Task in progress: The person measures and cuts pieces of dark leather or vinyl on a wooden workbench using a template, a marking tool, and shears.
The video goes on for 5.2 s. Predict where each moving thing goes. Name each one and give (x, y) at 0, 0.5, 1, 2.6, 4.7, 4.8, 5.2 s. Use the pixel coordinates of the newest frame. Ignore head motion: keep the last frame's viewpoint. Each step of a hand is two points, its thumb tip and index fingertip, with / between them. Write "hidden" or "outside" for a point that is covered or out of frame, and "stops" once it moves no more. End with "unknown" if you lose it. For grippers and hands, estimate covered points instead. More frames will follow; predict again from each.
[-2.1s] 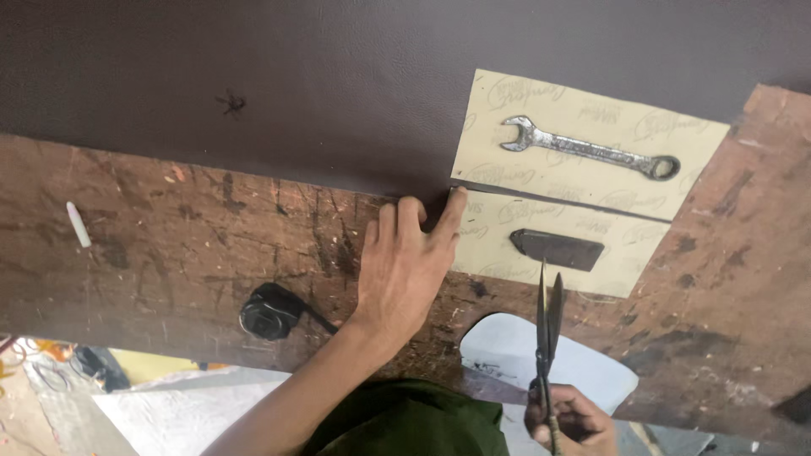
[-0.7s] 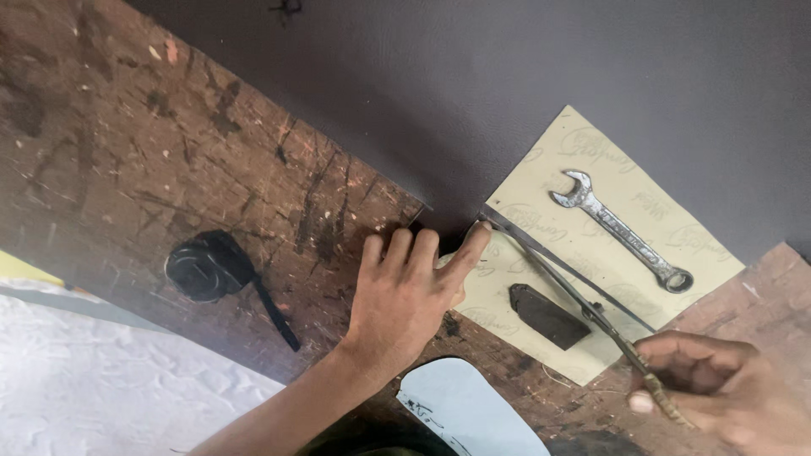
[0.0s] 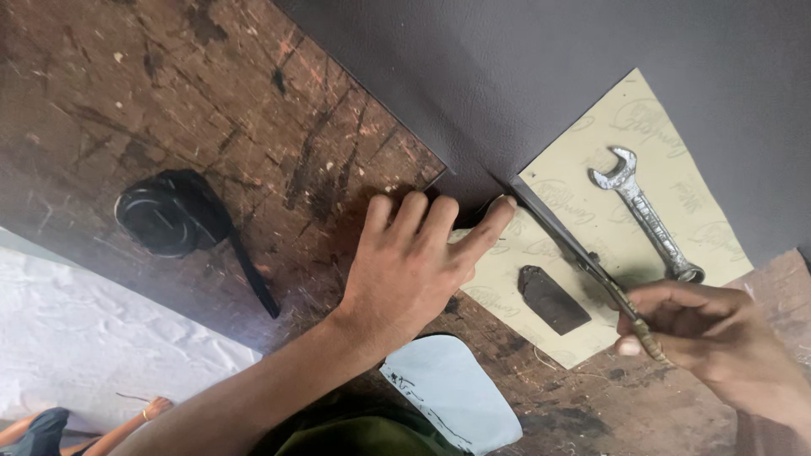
large metal shears: (590, 266) (590, 262) (586, 267) (731, 442) hidden hidden hidden
small dark stone block: (553, 300) (553, 300) (553, 300) (535, 315) (606, 388) stops
cream-backed leather template: (545, 294) (545, 294) (545, 294) (504, 289) outside stops
left hand: (467, 258)/(506, 209) (468, 260)/(509, 210) (461, 259)/(510, 216) (447, 262)/(447, 201) (226, 166)/(239, 138) outside outside
right hand: (647, 342)/(630, 308) (641, 336)/(628, 311) (638, 334)/(629, 314) (526, 345)/(556, 316) (462, 339)/(489, 315) (463, 338)/(485, 314) (393, 328)/(408, 299)

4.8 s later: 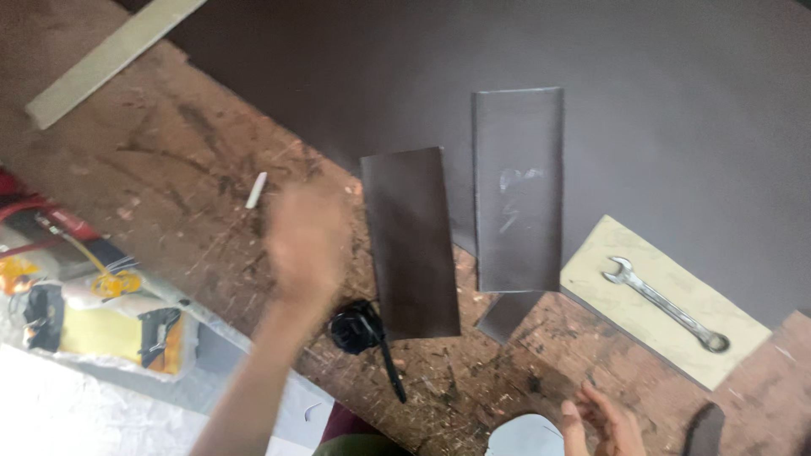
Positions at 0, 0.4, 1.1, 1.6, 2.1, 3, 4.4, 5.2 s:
white chalk stick: (256, 190) (319, 199) (457, 262) (440, 250) (444, 242) (454, 247) (482, 277) (622, 235)
cream-backed leather template: (518, 190) (518, 190) (518, 190) (518, 190) (518, 190) (518, 190) (518, 190) (542, 188)
left hand: (340, 207)/(338, 199) (325, 218)/(320, 210) (423, 281)/(420, 226) (422, 289)/(414, 223) (423, 286)/(415, 220) (415, 282)/(424, 221) (419, 298)/(429, 228) (423, 268)/(386, 241)
right hand: (571, 404)/(587, 384) (527, 371)/(535, 349) (443, 263)/(440, 248) (423, 252)/(423, 240) (433, 249)/(428, 238) (438, 252)/(434, 242) (457, 275)/(457, 265) (568, 230)/(593, 226)

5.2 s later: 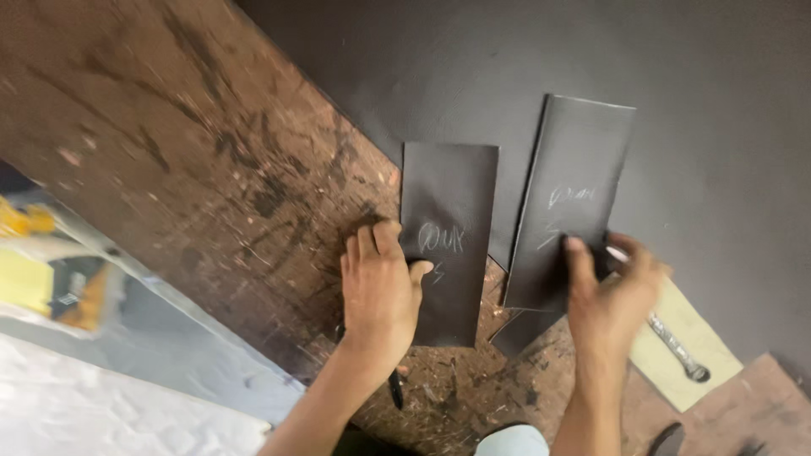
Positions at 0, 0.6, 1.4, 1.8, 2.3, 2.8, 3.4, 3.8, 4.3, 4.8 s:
white chalk stick: (617, 255) (424, 258) (396, 286) (382, 300) (393, 312) stops
cream-backed leather template: (570, 203) (400, 191) outside hidden hidden hidden hidden hidden hidden hidden
dark leather rectangle: (445, 243) (379, 225) outside hidden hidden hidden hidden hidden hidden hidden
cream-backed leather template: (678, 342) (678, 342) (678, 342) (678, 342) (636, 331) (617, 304) (613, 305) (613, 304) (615, 306) (619, 308)
left hand: (425, 268)/(387, 233) (374, 226)/(361, 204) outside (363, 221)/(364, 192) (591, 303)/(603, 274) (579, 284)/(586, 259) (574, 281)/(578, 259) stops
right hand: (581, 247)/(605, 246) (396, 283)/(390, 239) (458, 303)/(465, 286) (414, 357)/(417, 340) (646, 406)/(657, 405) (640, 355)/(650, 362) (634, 357)/(646, 364) (632, 355)/(643, 361) (637, 355)/(650, 363) (650, 365)/(662, 369)

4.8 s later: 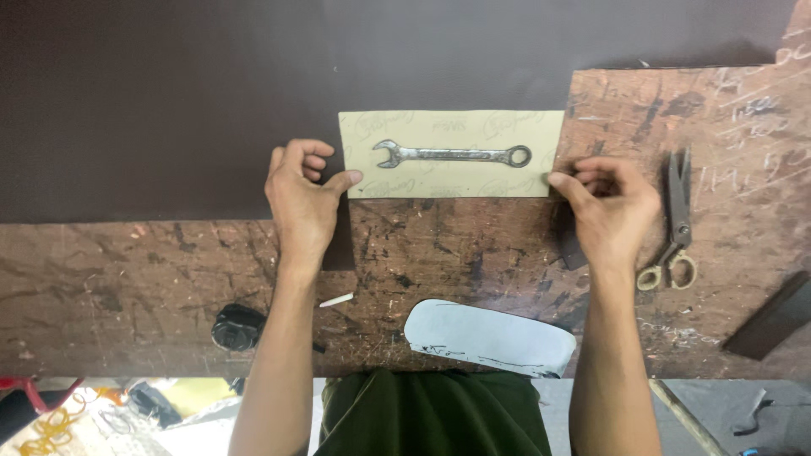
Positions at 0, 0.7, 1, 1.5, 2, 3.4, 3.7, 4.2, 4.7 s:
large metal shears: (677, 231) (685, 204) (685, 203) (727, 120) outside outside outside (790, 45) (760, 44)
cream-backed leather template: (451, 155) (456, 114) stops
left hand: (360, 175)/(329, 156) (507, 180)/(505, 146) (538, 163)/(544, 108) (535, 161)/(551, 104) (534, 150)/(555, 97) (546, 151)/(562, 98) (547, 151)/(564, 98) (549, 152)/(563, 96) (548, 148)/(560, 92)
right hand: (564, 178)/(581, 171) (670, 256)/(698, 243) (690, 266)/(692, 244) (809, 170)/(785, 151) outside outside outside outside outside

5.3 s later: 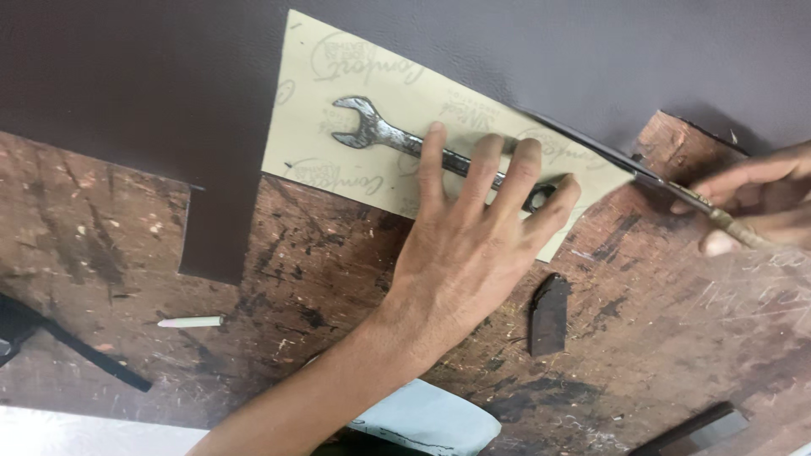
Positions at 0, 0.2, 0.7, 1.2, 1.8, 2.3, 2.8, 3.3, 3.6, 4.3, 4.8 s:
large metal shears: (644, 174) (627, 167) (607, 158) (593, 149) (583, 155) (566, 157) (548, 147) (532, 145) (524, 141) (524, 143) (540, 145)
left hand: (526, 232)/(564, 180) (529, 234)/(567, 179) (535, 238)/(566, 182) (544, 246)/(569, 183) (436, 205)/(407, 106) (421, 214)/(404, 114) (423, 211)/(407, 116) (423, 216)/(409, 125) (414, 210)/(412, 129) (399, 203)/(407, 137) (389, 209)/(401, 135)
right hand: (715, 243)/(685, 207) (700, 233)/(677, 200) (680, 227)/(659, 195) (664, 225)/(641, 189) (647, 228)/(623, 193) (624, 225)/(608, 194) (617, 214)/(599, 190) (597, 204)/(585, 182) (591, 202)/(579, 177) (588, 201)/(575, 178) (612, 219)/(588, 192)

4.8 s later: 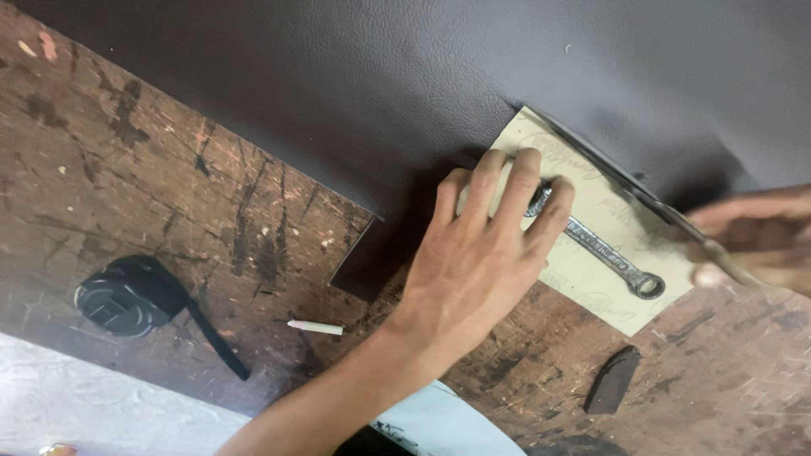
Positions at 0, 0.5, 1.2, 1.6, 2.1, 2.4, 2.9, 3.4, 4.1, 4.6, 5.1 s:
large metal shears: (639, 190) (638, 379) (508, 339) (440, 311) (397, 287) (392, 282) (388, 278) (407, 263) (420, 245) (440, 232) (452, 227)
left hand: (517, 239)/(557, 182) (454, 266)/(453, 233) (438, 252)/(434, 236) (442, 260)/(440, 244) (425, 270)/(424, 253) (419, 266)/(417, 252) (413, 264)/(412, 248) (409, 266)/(408, 249) (407, 268)/(406, 252) (407, 272)/(407, 256) (411, 274)/(409, 259)
right hand: (699, 276)/(680, 245) outside/(672, 428) (522, 419)/(517, 386) (423, 390)/(425, 358) (357, 357)/(366, 324) (352, 348)/(359, 319) (343, 344)/(353, 319) (363, 333)/(370, 306) (374, 319)/(382, 293) (392, 307)/(401, 280) (400, 305)/(408, 278)

